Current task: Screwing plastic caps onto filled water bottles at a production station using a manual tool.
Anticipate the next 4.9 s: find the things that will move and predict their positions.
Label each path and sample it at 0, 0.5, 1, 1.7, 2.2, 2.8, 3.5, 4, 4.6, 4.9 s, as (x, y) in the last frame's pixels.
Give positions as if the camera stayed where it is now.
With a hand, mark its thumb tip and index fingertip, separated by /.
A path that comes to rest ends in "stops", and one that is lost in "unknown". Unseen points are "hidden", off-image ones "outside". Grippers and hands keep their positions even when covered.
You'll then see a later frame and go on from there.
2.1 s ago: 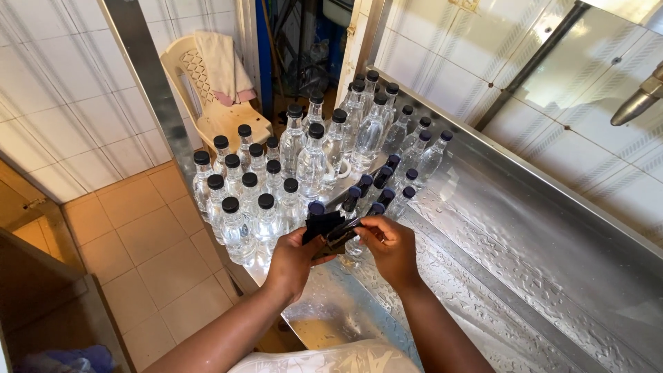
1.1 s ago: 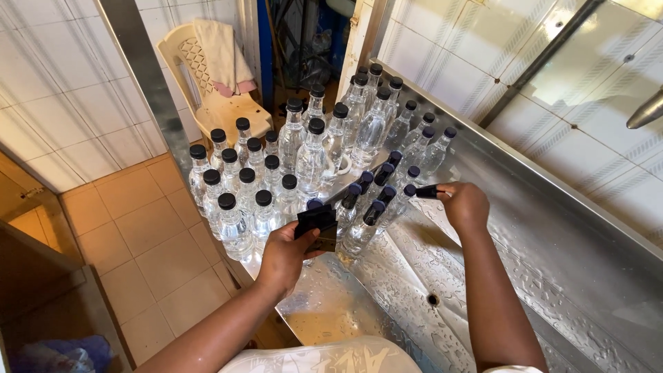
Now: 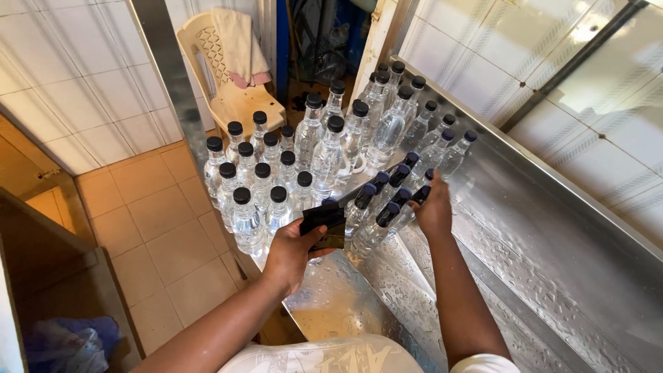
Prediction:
stack of black shrink sleeves: (323, 225) (333, 228) (332, 226) (320, 223) (313, 227) (310, 222) (319, 221) (329, 224) (331, 220) (316, 216)
black shrink sleeve: hidden hidden (355, 225) (433, 172) (432, 169) (425, 177) stops
black shrink sleeve: hidden hidden hidden hidden hidden hidden hidden (343, 228) (440, 158) (458, 135)
left hand: (326, 226)/(330, 221) (334, 228)/(338, 226) (329, 232)/(338, 225) (321, 224)/(327, 222) (314, 225)/(319, 222) (309, 224)/(314, 220) (324, 218)/(327, 218) (326, 231)/(334, 219) (329, 225)/(332, 214) (314, 217)/(319, 204)
right hand: (408, 205)/(436, 170) (349, 226)/(355, 221) (359, 235)/(362, 223) (446, 177)/(443, 172) (433, 154)/(431, 146) (419, 185)/(418, 175) (335, 225)/(345, 207) (351, 221)/(358, 223) (450, 169)/(451, 163) (473, 131)/(469, 126)

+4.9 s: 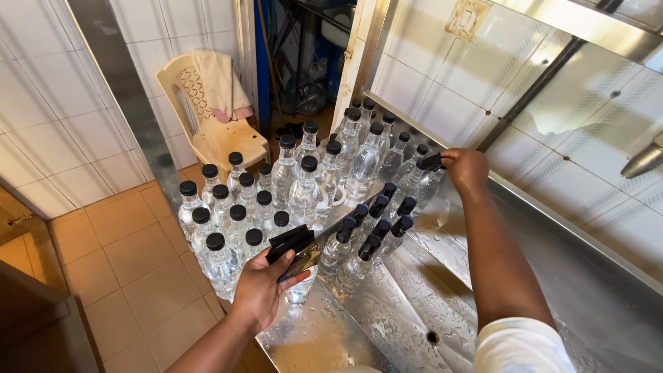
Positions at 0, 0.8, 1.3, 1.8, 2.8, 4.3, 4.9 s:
black shrink sleeve: hidden hidden hidden (319, 260) (454, 174) (442, 168) (442, 168)
right hand: (444, 157)/(441, 152) (411, 175)/(438, 142) (341, 219)/(345, 212) (332, 249)/(328, 261) (466, 174)/(467, 167) (437, 164)/(447, 160) (325, 254)/(330, 239)

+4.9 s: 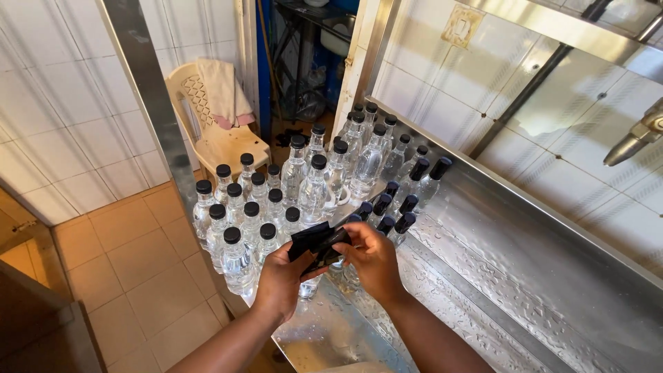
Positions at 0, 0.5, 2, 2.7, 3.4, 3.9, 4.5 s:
stack of black shrink sleeves: (313, 246) (312, 241) (284, 242) (297, 245) (307, 262) (292, 253) (266, 238)
black shrink sleeve: (334, 242) (361, 216) (420, 158) stops
black shrink sleeve: hidden hidden hidden hidden (325, 257) (419, 147) (413, 136)
left hand: (313, 247)/(318, 238) (314, 246)/(318, 234) (284, 244)/(287, 235) (301, 243)/(299, 234) (307, 267)/(311, 251) (293, 255)/(293, 242) (267, 239)/(269, 229)
right hand: (334, 247)/(338, 234) (386, 215)/(376, 209) (414, 159)/(425, 152) (318, 245)/(324, 230) (338, 269)/(339, 249) (430, 148)/(432, 141) (423, 130)/(422, 127)

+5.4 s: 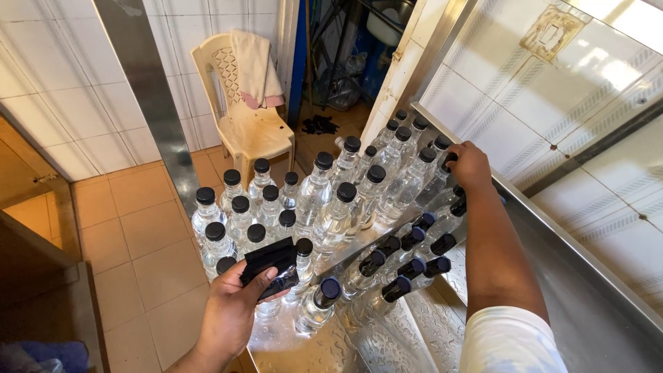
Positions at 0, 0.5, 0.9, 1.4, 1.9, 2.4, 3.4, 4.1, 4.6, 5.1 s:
stack of black shrink sleeves: (270, 266) (265, 265) (286, 287) (286, 289) (245, 250) (232, 223) (223, 215) (239, 228) (240, 231) (244, 239)
black shrink sleeve: hidden hidden hidden hidden (261, 260) (334, 257) (317, 250) hidden hidden (291, 242)
left hand: (272, 270)/(277, 257) (267, 266)/(269, 250) (298, 286)/(297, 277) (281, 299)/(296, 277) (236, 258)/(257, 244) (228, 223)/(244, 215) (224, 212)/(233, 207) (237, 233)/(248, 225) (234, 235)/(249, 231) (234, 243)/(252, 238)
right hand: (448, 161)/(446, 151) (469, 157)/(470, 131) (307, 287)/(317, 277) (303, 316)/(326, 281) (263, 269)/(272, 270) (339, 267)/(344, 252) (307, 263)/(317, 236) (270, 237)/(272, 228) (241, 258)/(248, 245) (262, 258)/(256, 252)

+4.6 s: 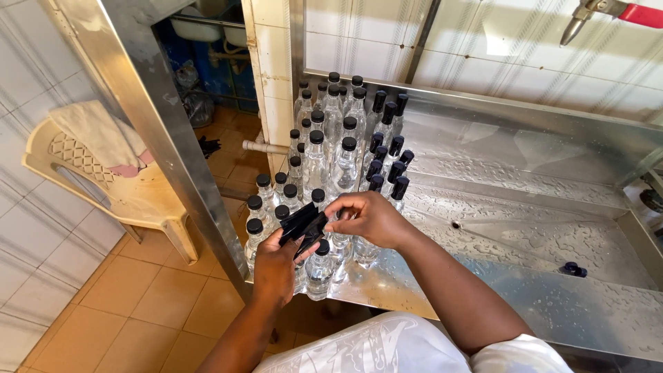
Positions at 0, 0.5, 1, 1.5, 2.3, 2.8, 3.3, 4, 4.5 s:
stack of black shrink sleeves: (304, 227) (308, 230) (279, 225) (283, 231) (303, 241) (301, 242) (272, 244) (273, 245) (271, 234)
black shrink sleeve: (316, 225) (322, 230) (351, 218) (342, 225) hidden hidden (340, 235) stops
black shrink sleeve: hidden hidden hidden hidden hidden (316, 236) (331, 215) (312, 216) (311, 223)
left hand: (302, 232)/(308, 222) (307, 238)/(312, 226) (279, 227)/(279, 220) (284, 230)/(284, 225) (305, 238)/(305, 235) (297, 245)/(300, 237) (271, 245)/(271, 238) (273, 241)/(273, 237) (270, 228)/(271, 228)
right hand: (332, 233)/(328, 222) (341, 223)/(331, 225) (362, 216)/(357, 209) (341, 236)/(325, 222) (322, 227)/(326, 222) (324, 228)/(328, 225) (343, 212)/(337, 213) (318, 228)/(304, 218) (318, 241)/(299, 207)

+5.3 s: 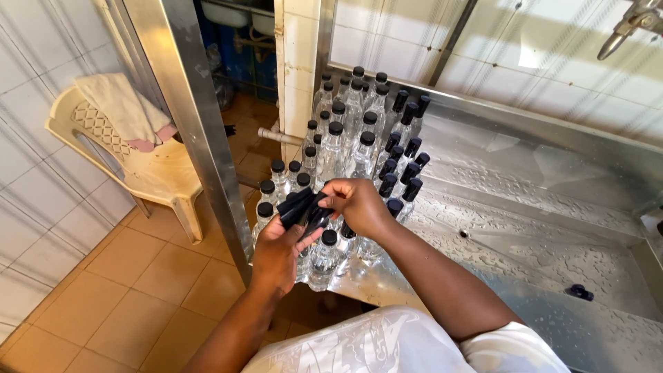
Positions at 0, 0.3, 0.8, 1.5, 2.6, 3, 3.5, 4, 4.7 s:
stack of black shrink sleeves: (299, 210) (296, 213) (279, 214) (269, 222) (298, 220) (301, 222) (275, 220) (265, 239) (296, 282)
black shrink sleeve: (317, 212) (310, 210) (346, 176) (330, 184) (330, 190) stops
black shrink sleeve: hidden hidden hidden hidden (315, 217) (316, 223) (346, 229) (331, 237) (322, 236)
left hand: (306, 222)/(305, 206) (298, 222)/(302, 205) (277, 217)/(279, 210) (266, 220)/(269, 212) (302, 224)/(302, 216) (304, 229)/(306, 217) (275, 224)/(276, 218) (266, 242)/(265, 233) (299, 280)/(289, 277)
right hand: (321, 204)/(319, 202) (316, 211)/(322, 204) (354, 181)/(346, 174) (326, 190)/(318, 178) (326, 213)/(321, 214) (337, 228)/(330, 219) (360, 228)/(351, 217) (342, 248)/(323, 244) (331, 245)/(303, 229)

